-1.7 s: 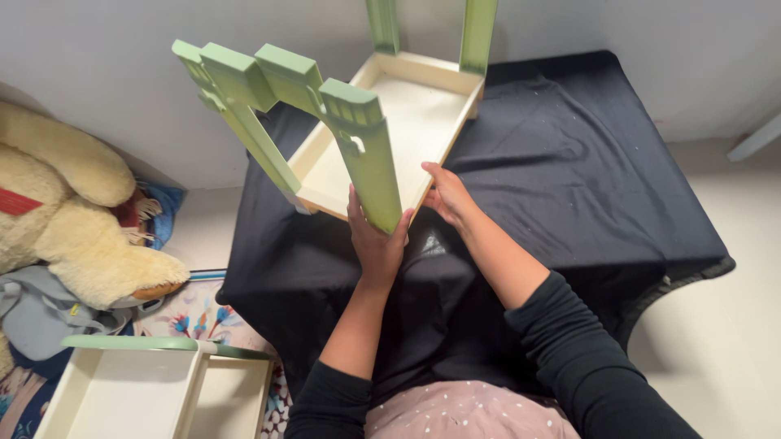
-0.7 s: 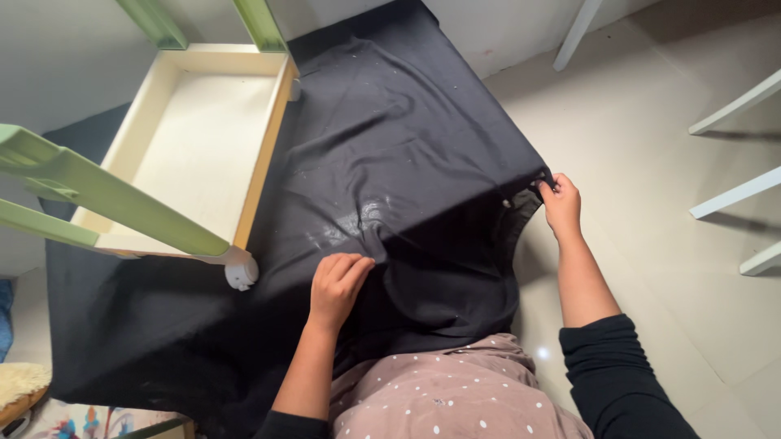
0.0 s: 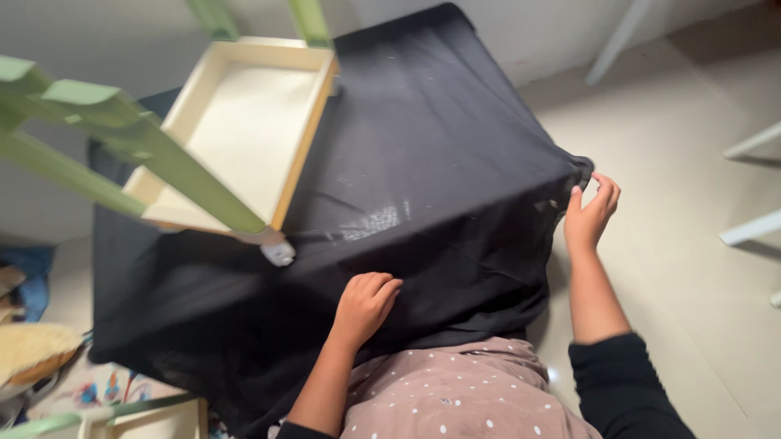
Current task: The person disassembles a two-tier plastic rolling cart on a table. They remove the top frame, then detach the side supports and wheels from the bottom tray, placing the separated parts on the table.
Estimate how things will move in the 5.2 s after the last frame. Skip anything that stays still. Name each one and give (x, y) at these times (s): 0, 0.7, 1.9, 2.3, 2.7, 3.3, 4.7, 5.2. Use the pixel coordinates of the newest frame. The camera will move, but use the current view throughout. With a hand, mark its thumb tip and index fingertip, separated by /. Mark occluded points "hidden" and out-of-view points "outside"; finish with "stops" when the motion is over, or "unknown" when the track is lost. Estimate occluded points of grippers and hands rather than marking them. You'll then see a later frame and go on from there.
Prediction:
cream plastic cart tray with wheels: (242, 137) (242, 137) (237, 151) (287, 137) (282, 135) (273, 130) (291, 157) (283, 158)
green L-shaped side support: (171, 161) (171, 161) (208, 146) (290, 109) (282, 106) (260, 100) (314, 128) (318, 118)
green L-shaped side support: (55, 165) (55, 165) (68, 149) (216, 165) (198, 160) (164, 150) (193, 177) (174, 182)
green L-shaped side support: (309, 21) (309, 21) outside outside outside outside outside outside
green L-shaped side support: (214, 18) hidden outside outside outside outside (160, 30) (139, 7)
black tablecloth: (348, 201) (355, 212) (360, 202) (324, 200) (297, 195) (327, 228) stops
left hand: (393, 291)/(395, 280) (170, 354)/(169, 351) (163, 181)/(138, 181) (151, 177)/(154, 197) (130, 183)/(99, 182) (167, 165)/(237, 161) (281, 224)/(243, 227) (361, 201)/(350, 182)
right hand: (576, 189)/(593, 175) (318, 289)/(311, 279) (314, 232)/(316, 202) (359, 203)/(364, 176) unknown

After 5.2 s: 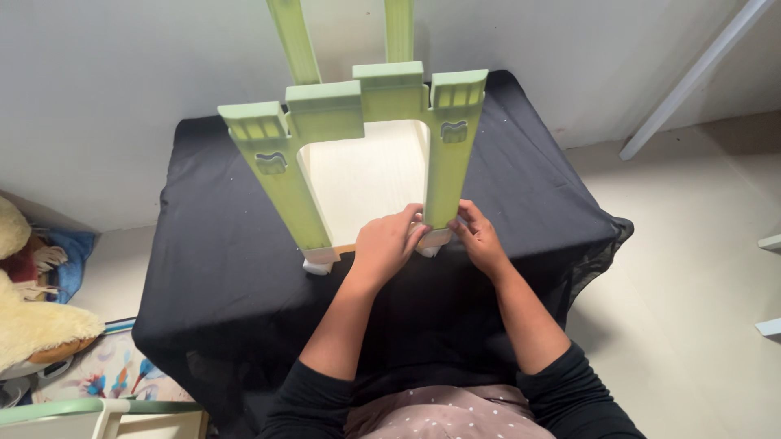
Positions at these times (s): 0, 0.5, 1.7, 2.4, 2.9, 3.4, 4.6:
green L-shaped side support: (449, 152) (449, 156) (448, 150) (447, 146) (447, 143) (446, 139) (475, 113)
left hand: (429, 227)/(421, 209) (428, 229)/(420, 211) (428, 227)/(420, 205) (430, 226)/(422, 205) (430, 226)/(422, 205) (429, 226)/(423, 204) (477, 205)/(468, 158)
right hand: (451, 219)/(445, 204) (454, 219)/(444, 208) (449, 222)/(444, 203) (450, 220)/(446, 201) (449, 219)/(447, 200) (450, 219)/(448, 198) (493, 211)/(509, 179)

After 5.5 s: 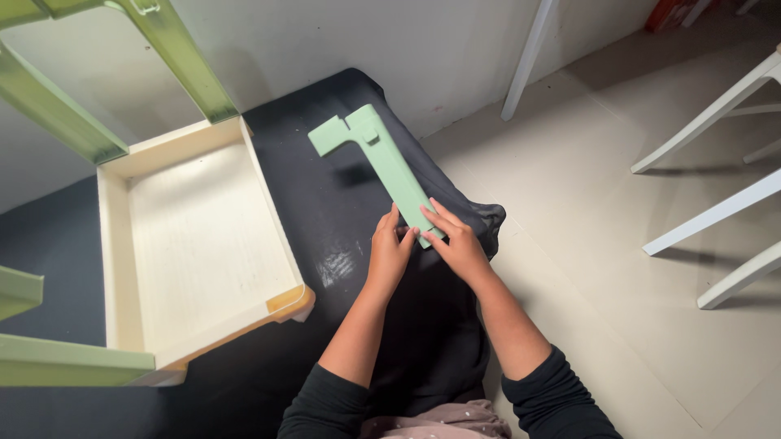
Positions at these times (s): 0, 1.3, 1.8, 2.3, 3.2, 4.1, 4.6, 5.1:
green L-shaped side support: (390, 168) (400, 181) (402, 180) (400, 190) stops
green L-shaped side support: (55, 363) (55, 363) (55, 363) (55, 363) (55, 363) (137, 288) (158, 278) (151, 269)
left hand: (415, 229)/(397, 199) (423, 225)/(410, 209) (423, 228)/(419, 214) (402, 245)/(395, 221) (191, 344)/(109, 363) (205, 340)/(175, 322) (212, 337)/(197, 321) (211, 332)/(198, 317)
right hand: (425, 235)/(422, 207) (424, 237)/(425, 205) (426, 237)/(427, 209) (409, 227)/(420, 191) (204, 348)/(201, 287) (223, 332)/(207, 295) (232, 322)/(225, 299) (228, 319)/(220, 294)

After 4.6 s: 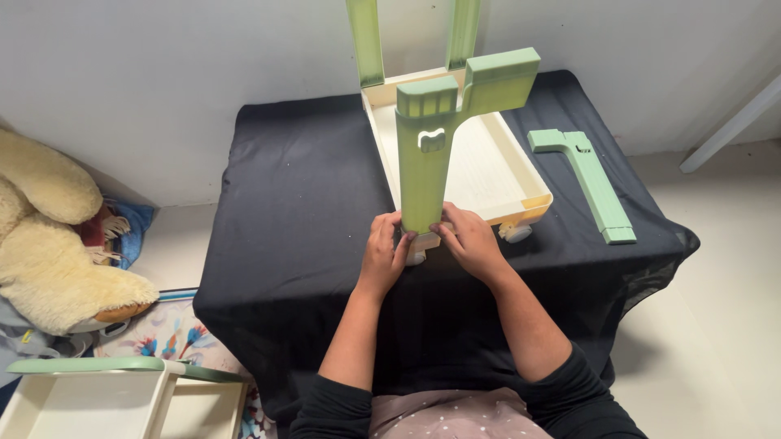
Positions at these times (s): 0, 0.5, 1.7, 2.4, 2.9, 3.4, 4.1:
green L-shaped side support: (426, 159) (421, 150) (479, 117) (630, 111) (594, 169) (581, 181) (578, 187)
left hand: (413, 230)/(407, 213) (412, 226)/(405, 212) (435, 215)/(423, 177) (597, 215)/(592, 164) (591, 230)/(578, 199) (583, 233)/(567, 207) (589, 248)/(588, 217)
right hand: (434, 225)/(433, 206) (432, 221)/(432, 200) (461, 206)/(469, 170) (618, 211)/(640, 179) (603, 232)/(612, 213) (596, 231)/(602, 215) (590, 241)/(600, 223)

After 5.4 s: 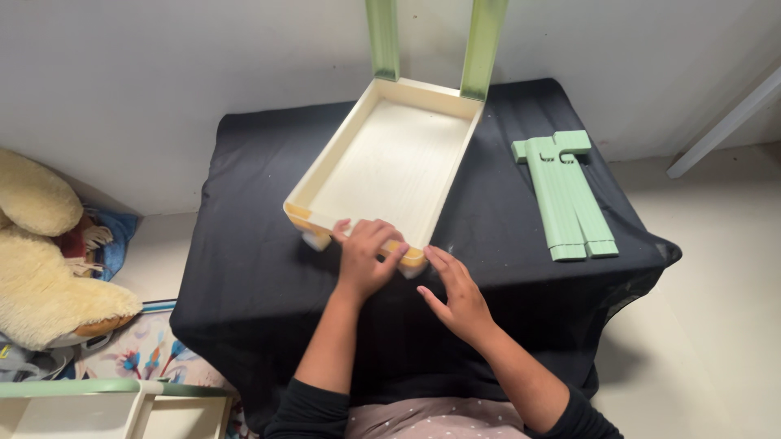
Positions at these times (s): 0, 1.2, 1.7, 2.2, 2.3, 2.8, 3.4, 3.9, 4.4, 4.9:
cream plastic cart tray with wheels: (390, 168) (360, 179) (374, 176) (379, 177) (380, 174) (366, 173) (389, 158) (420, 167) (402, 172) (399, 167)
green L-shaped side support: (483, 43) (502, 68) (532, 97) (525, 132) (522, 133) (490, 143) (445, 160) (390, 159) (375, 161) (377, 157)
green L-shaped side support: (383, 37) (413, 45) (464, 50) (495, 65) (498, 66) (505, 48) (532, 87) (535, 133) (516, 137) (525, 133)
left hand: (408, 245)/(401, 242) (378, 249)/(362, 229) (372, 239)/(362, 227) (346, 213)/(336, 220) (345, 209)/(337, 209) (409, 226)/(391, 194) (384, 207)/(370, 174) (356, 198)/(357, 175) (361, 230)/(359, 209) (368, 228)/(364, 216)
right hand: (420, 288)/(428, 247) (413, 239)/(400, 205) (426, 247)/(422, 212) (484, 212)/(508, 175) (486, 211)/(503, 175) (455, 224)/(479, 186) (430, 248)/(453, 199) (398, 253)/(403, 207) (388, 232)/(383, 211) (389, 229)/(385, 209)

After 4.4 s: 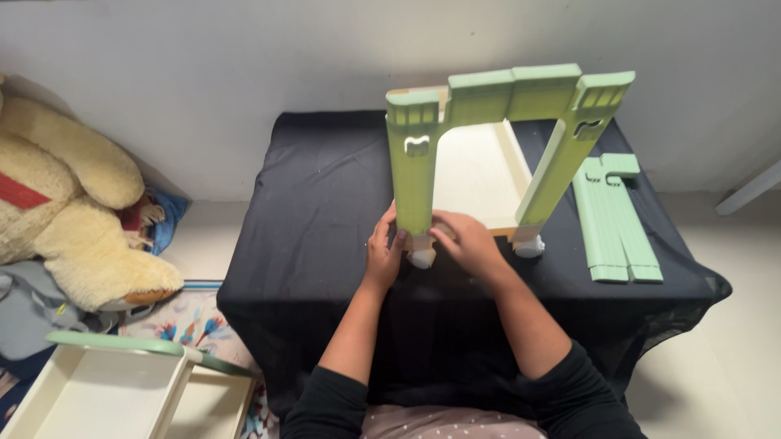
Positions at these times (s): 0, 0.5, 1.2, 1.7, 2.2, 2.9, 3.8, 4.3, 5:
green L-shaped side support: (415, 165) (419, 160) (421, 163) (418, 167) (419, 164) (415, 169) (411, 152) (363, 149) (309, 205)
left hand: (404, 227)/(402, 206) (411, 225)/(406, 214) (414, 228)/(406, 215) (414, 232)/(404, 220) (412, 230)/(403, 220) (408, 236)/(402, 218) (406, 234)/(393, 209) (367, 244)/(347, 217) (293, 253)/(285, 239)
right hand: (430, 231)/(427, 210) (432, 228)/(430, 208) (432, 230)/(431, 215) (425, 232)/(426, 214) (425, 230)/(424, 211) (431, 229)/(424, 208) (425, 227)/(420, 195) (387, 237)/(387, 195) (308, 257)/(321, 233)

